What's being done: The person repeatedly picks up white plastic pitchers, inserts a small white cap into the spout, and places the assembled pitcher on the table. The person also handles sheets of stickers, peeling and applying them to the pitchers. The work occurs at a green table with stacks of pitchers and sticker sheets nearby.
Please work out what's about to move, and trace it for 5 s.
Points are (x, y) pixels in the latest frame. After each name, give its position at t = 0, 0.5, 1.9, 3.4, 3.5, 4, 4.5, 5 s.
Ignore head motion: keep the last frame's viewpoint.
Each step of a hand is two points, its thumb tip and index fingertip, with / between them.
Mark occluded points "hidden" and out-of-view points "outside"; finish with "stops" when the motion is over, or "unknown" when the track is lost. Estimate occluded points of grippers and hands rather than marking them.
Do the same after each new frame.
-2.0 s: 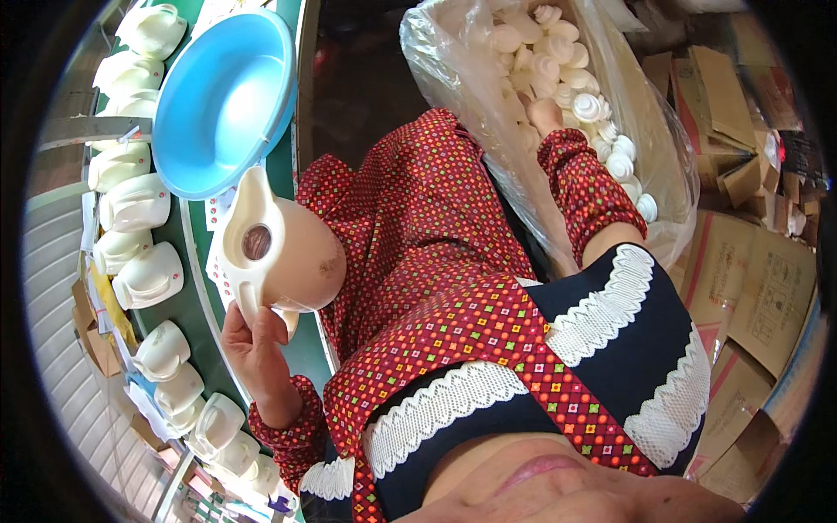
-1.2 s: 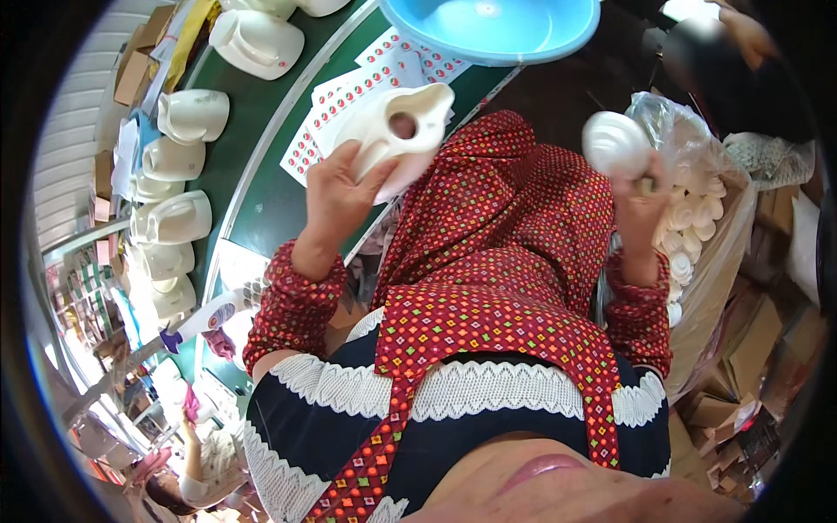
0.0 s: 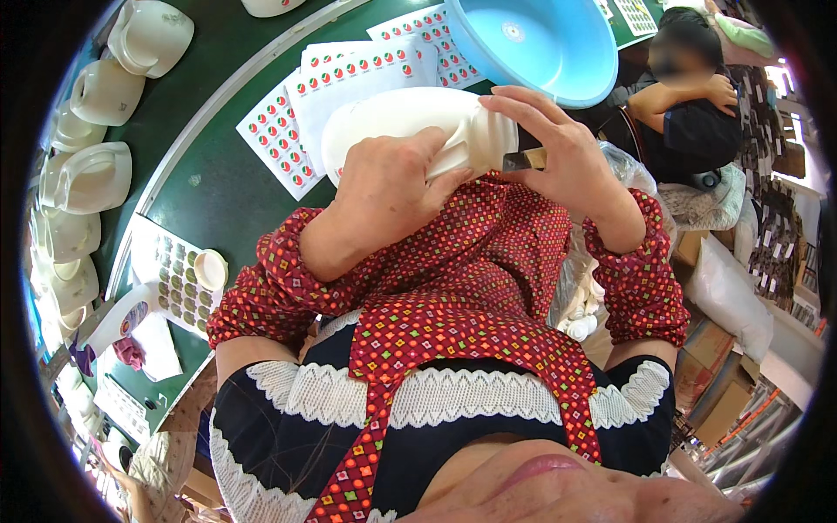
white plastic pitcher: (403, 131) (405, 135) (427, 158) hidden outside hidden hidden hidden
white screw cap: (498, 133) (496, 137) (427, 107) hidden hidden hidden hidden hidden
small utility blade: (524, 160) (519, 171) (427, 131) (443, 147) (442, 135) (403, 86) (432, 80) (427, 78)
left hand: (466, 174)/(441, 155) (467, 180)/(443, 159) (403, 155)/(385, 146) unknown
right hand: (509, 165)/(485, 102) (510, 168)/(480, 115) (413, 147)/(436, 89) (456, 155)/(452, 145) (453, 141)/(450, 133) (419, 89)/(414, 82) (438, 80)/(448, 79) (428, 79)/(438, 76)

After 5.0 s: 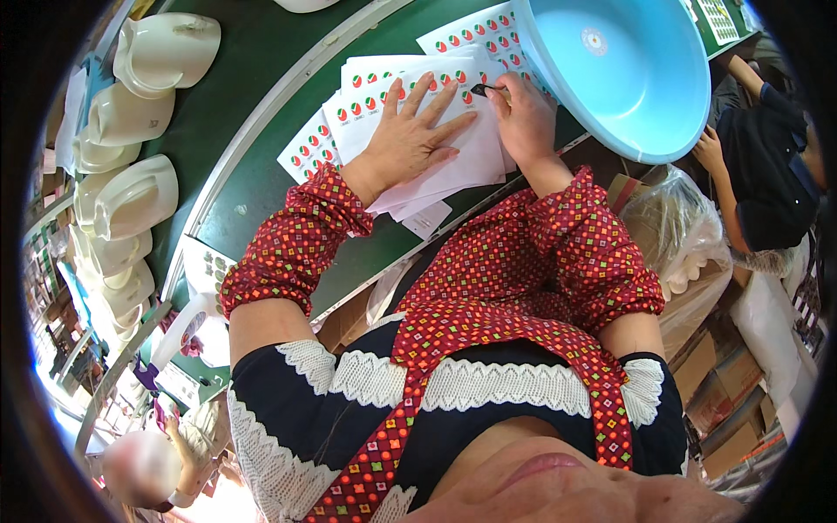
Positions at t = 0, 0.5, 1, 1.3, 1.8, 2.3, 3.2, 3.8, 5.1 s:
white plastic pitcher: (169, 51) (169, 51) (169, 51) (197, 59) (444, 224) (465, 197) (509, 199) (498, 176) (458, 150)
small utility blade: (488, 90) (492, 97) (497, 132) (500, 158) (504, 212) (509, 207) (502, 204) (626, 256) hidden
round red and green sticker: hidden (468, 98) (535, 171) (527, 182) (471, 223) (479, 216) hidden hidden hidden
left hand: (456, 151)/(475, 116) (454, 149)/(472, 116) (232, 62)/(180, 81) (195, 45)/(202, 49) (415, 117)/(434, 107) (464, 118)/(475, 112) (466, 136)/(474, 129) (377, 131)/(366, 173) (472, 171)/(460, 126)
right hand: (488, 91)/(500, 88) (469, 97)/(499, 88) (543, 166)/(561, 180) (533, 181)/(556, 192) (473, 222)/(512, 223) (481, 213)/(513, 220) (466, 234)/(510, 193) (626, 250)/(624, 258) (539, 149)/(541, 115)

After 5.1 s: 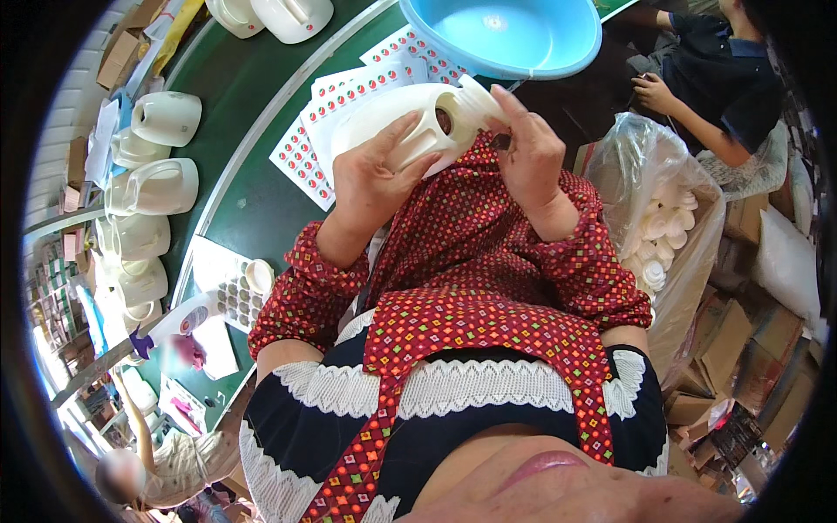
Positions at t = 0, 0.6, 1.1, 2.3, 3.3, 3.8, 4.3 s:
white plastic pitcher: (399, 128) (381, 127) (360, 129) (379, 131) (341, 152) (286, 98) (223, 38)
white screw cap: (479, 103) (492, 109) (486, 120) (491, 125) (448, 97) (295, 28) (192, 26)
small utility blade: hidden (530, 115) (531, 135) (530, 109) (470, 106) (443, 65) (439, 99)
left hand: (436, 157)/(416, 116) (461, 157)/(448, 112) (464, 164)/(452, 118) (463, 172)/(458, 125) (434, 169)/(431, 144) (330, 122)/(331, 108) (235, 41)/(229, 43)
right hand: (502, 127)/(494, 91) (488, 138)/(521, 105) (510, 156)/(493, 83) (505, 146)/(500, 84) (444, 115)/(447, 57) (446, 76)/(457, 54) (457, 99)/(448, 95)

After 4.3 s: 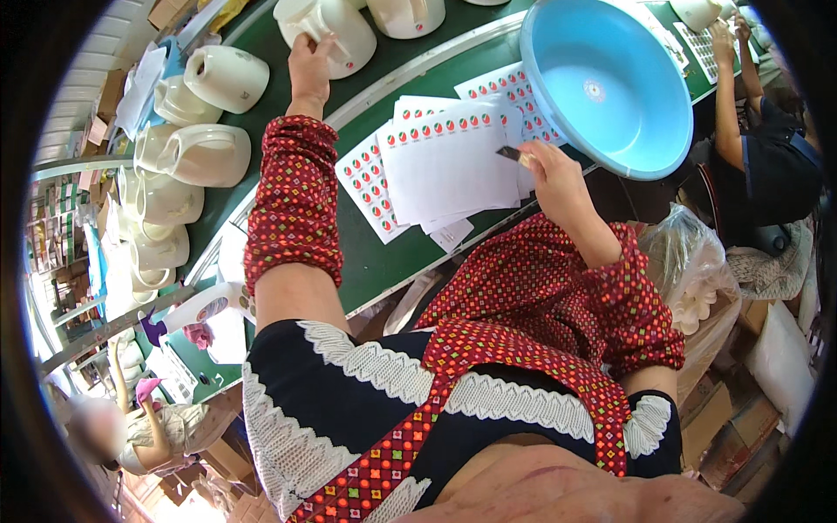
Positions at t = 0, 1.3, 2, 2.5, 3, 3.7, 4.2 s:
white plastic pitcher: (328, 31) (350, 33) stops
white plastic pitcher: (226, 77) (226, 77) (237, 68) (249, 72) (262, 76) (441, 261) (474, 278)
white screw cap: (298, 8) hidden hidden outside stops
small utility blade: (515, 154) (520, 133) hidden hidden hidden (547, 297) (532, 317)
round red and green sticker: hidden (501, 135) (545, 198) (575, 214) (568, 213) (516, 306) (501, 324)
right hand: (532, 159)/(523, 152) (505, 133)/(527, 130) (553, 195)/(574, 203) (584, 213)/(598, 226) (577, 212)/(594, 226) (520, 306)/(546, 310) (506, 326)/(531, 331)

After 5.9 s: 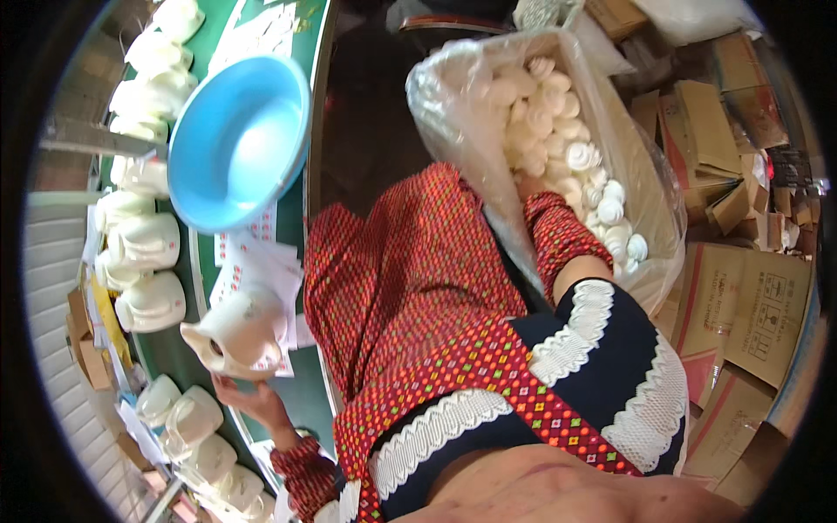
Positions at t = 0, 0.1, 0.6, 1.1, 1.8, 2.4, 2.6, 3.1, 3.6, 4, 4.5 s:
white plastic pitcher: (242, 333) (233, 362) (227, 345) (259, 340) (279, 326) (278, 324) (276, 323) (273, 325) stops
white screw cap: hidden hidden (508, 168) (422, 144) (311, 273) (325, 277) (315, 287) (302, 277) (292, 274) (286, 278) (289, 269)
small utility blade: hidden hidden hidden (457, 162) (353, 270) (344, 273) (340, 275) (332, 277) (309, 262) (308, 274) (303, 261)
left hand: (245, 382)/(212, 384) (253, 402)/(244, 395) (212, 371)/(222, 362) (241, 362)/(247, 361) (328, 328)/(311, 321) (335, 324)/(315, 315) (318, 330)/(303, 319) (308, 323)/(293, 312) (303, 321)/(289, 309) (301, 317)/(273, 310) (305, 315)/(278, 316)
right hand: (490, 183)/(496, 170) (485, 180)/(487, 164) (501, 186)/(504, 172) (432, 164)/(446, 133) (333, 303)/(333, 266) (358, 274)/(290, 278) (354, 282)/(280, 285) (337, 271)/(273, 290) (323, 294)/(260, 252) (320, 285)/(256, 284) (310, 290)/(254, 252)

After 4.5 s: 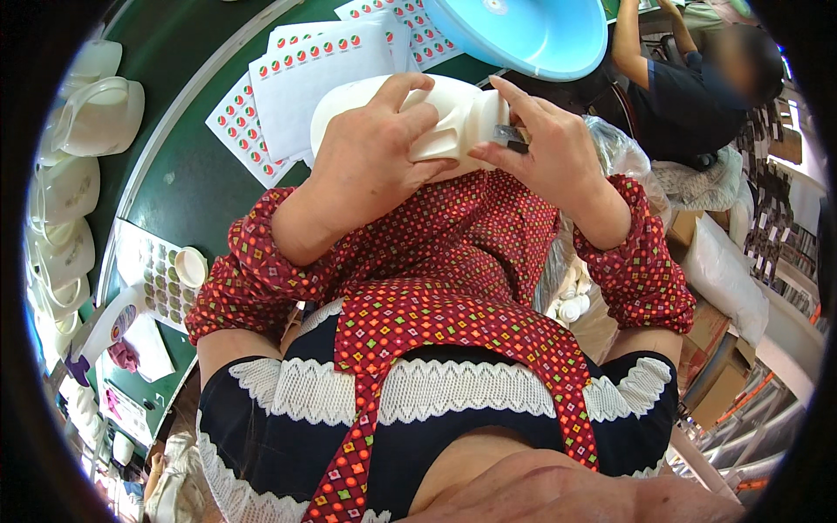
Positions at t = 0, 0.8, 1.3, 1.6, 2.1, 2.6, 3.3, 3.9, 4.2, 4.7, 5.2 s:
white plastic pitcher: (396, 124) (400, 127) (402, 124) (401, 127) (400, 128) (400, 128) (381, 131) (318, 97) (138, 2) hidden hidden
white screw cap: (490, 123) (489, 123) (487, 126) (483, 127) (487, 131) (485, 122) (454, 127) (342, 28) hidden hidden hidden
small utility blade: (511, 137) (502, 126) (507, 155) (509, 176) (514, 163) (514, 114) (462, 149) (412, 54) (443, 119) (432, 76) (395, 34)
left hand: (443, 162)/(422, 129) (444, 160)/(429, 124) (438, 156)/(427, 117) (436, 159)/(423, 123) (441, 164)/(429, 127) (439, 161)/(422, 131) (405, 158)/(396, 124) (303, 116)/(298, 104) (128, 6)/outside unknown
right hand: (473, 155)/(490, 75) (475, 141)/(492, 76) (487, 157)/(471, 100) (498, 162)/(462, 122) (495, 163)/(473, 105) (484, 162)/(497, 76) (445, 161)/(417, 101) (384, 75)/(418, 15) (453, 128)/(452, 108) (443, 81)/(438, 72) (405, 31)/(414, 35)

